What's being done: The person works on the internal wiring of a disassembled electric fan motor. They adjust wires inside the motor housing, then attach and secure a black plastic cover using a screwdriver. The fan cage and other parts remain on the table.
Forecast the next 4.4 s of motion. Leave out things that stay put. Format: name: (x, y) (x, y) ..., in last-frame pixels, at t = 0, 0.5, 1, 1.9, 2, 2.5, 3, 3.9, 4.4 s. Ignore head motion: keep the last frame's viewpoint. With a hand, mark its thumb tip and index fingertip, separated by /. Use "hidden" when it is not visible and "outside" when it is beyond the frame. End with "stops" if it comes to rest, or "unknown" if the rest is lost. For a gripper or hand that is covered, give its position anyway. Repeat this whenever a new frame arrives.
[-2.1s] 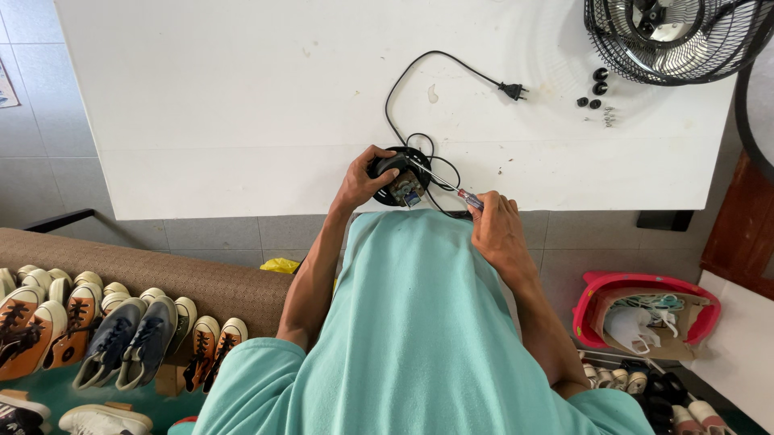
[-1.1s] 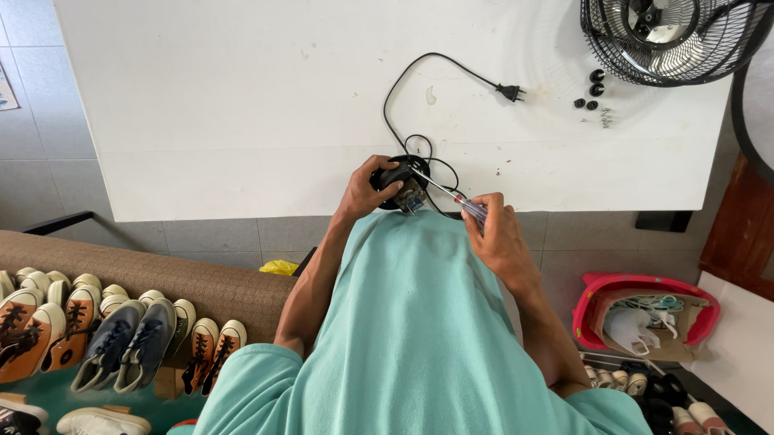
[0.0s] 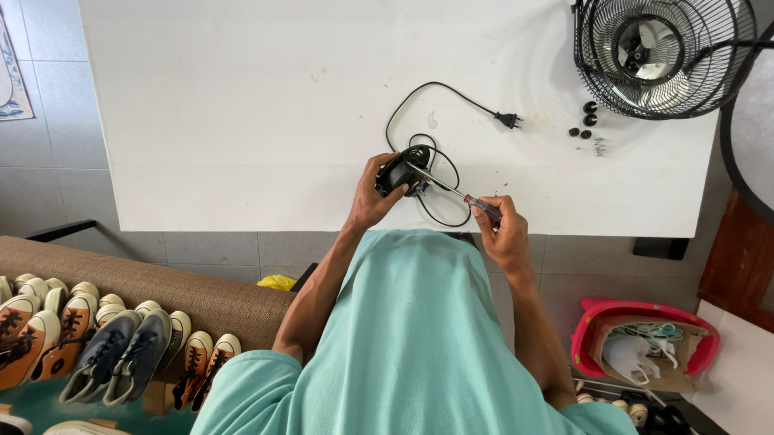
left hand: (406, 187)/(396, 156) (408, 194)/(397, 165) (412, 198)/(402, 173) (414, 197)/(404, 172) (414, 197)/(403, 171) (412, 193)/(399, 166) (413, 190)/(402, 163) (416, 187)/(409, 158) (414, 187)/(406, 158)
right hand: (473, 209)/(482, 204) (482, 199)/(488, 209) (483, 216)/(485, 219) (484, 213)/(488, 212) (487, 210)/(487, 215) (484, 210)/(487, 206) (486, 198)/(485, 211) (475, 208)/(477, 201) (481, 197)/(466, 210)

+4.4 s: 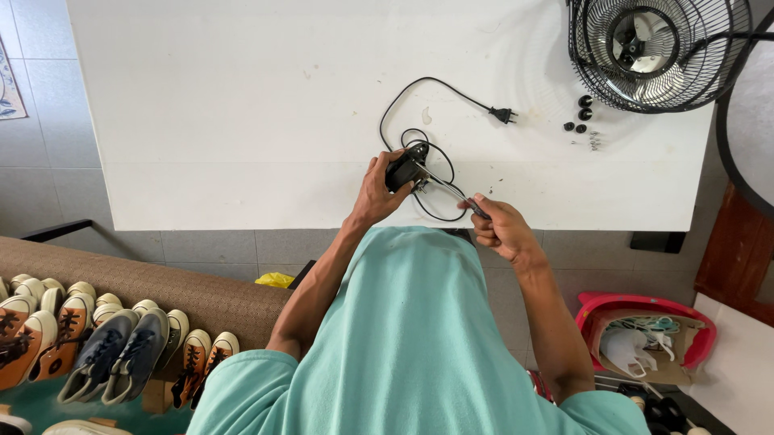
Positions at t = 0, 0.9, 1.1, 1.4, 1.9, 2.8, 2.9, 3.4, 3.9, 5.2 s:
screwdriver with purple handle: (452, 191) (451, 191) (450, 192) (450, 193) (447, 192) (445, 194) (446, 195) (445, 187) (445, 186) (462, 141)
right hand: (478, 194)/(463, 207) (462, 199)/(464, 203) (464, 197)/(462, 205) (458, 204)/(461, 199) (453, 205)/(451, 191) (460, 201)/(445, 200) (459, 202)/(446, 201) (453, 205)/(446, 186) (454, 201)/(448, 188) (466, 165)/(468, 145)

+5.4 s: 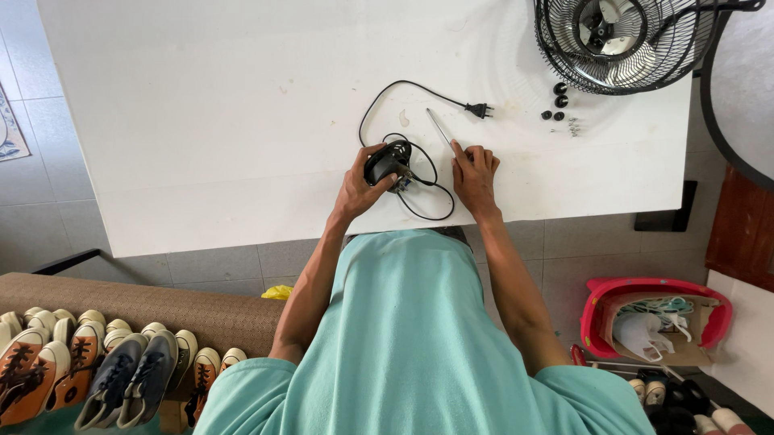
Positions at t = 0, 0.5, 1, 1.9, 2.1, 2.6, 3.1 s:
small silver screw: (553, 130) (553, 130) (553, 130) (566, 132) (569, 132) (583, 143) (588, 171)
right hand: (453, 162)/(452, 143) (457, 161)/(463, 140) (507, 155)/(513, 142) (561, 136)/(568, 133) (564, 134)/(566, 132) (588, 148)/(582, 144) (592, 177)/(593, 159)

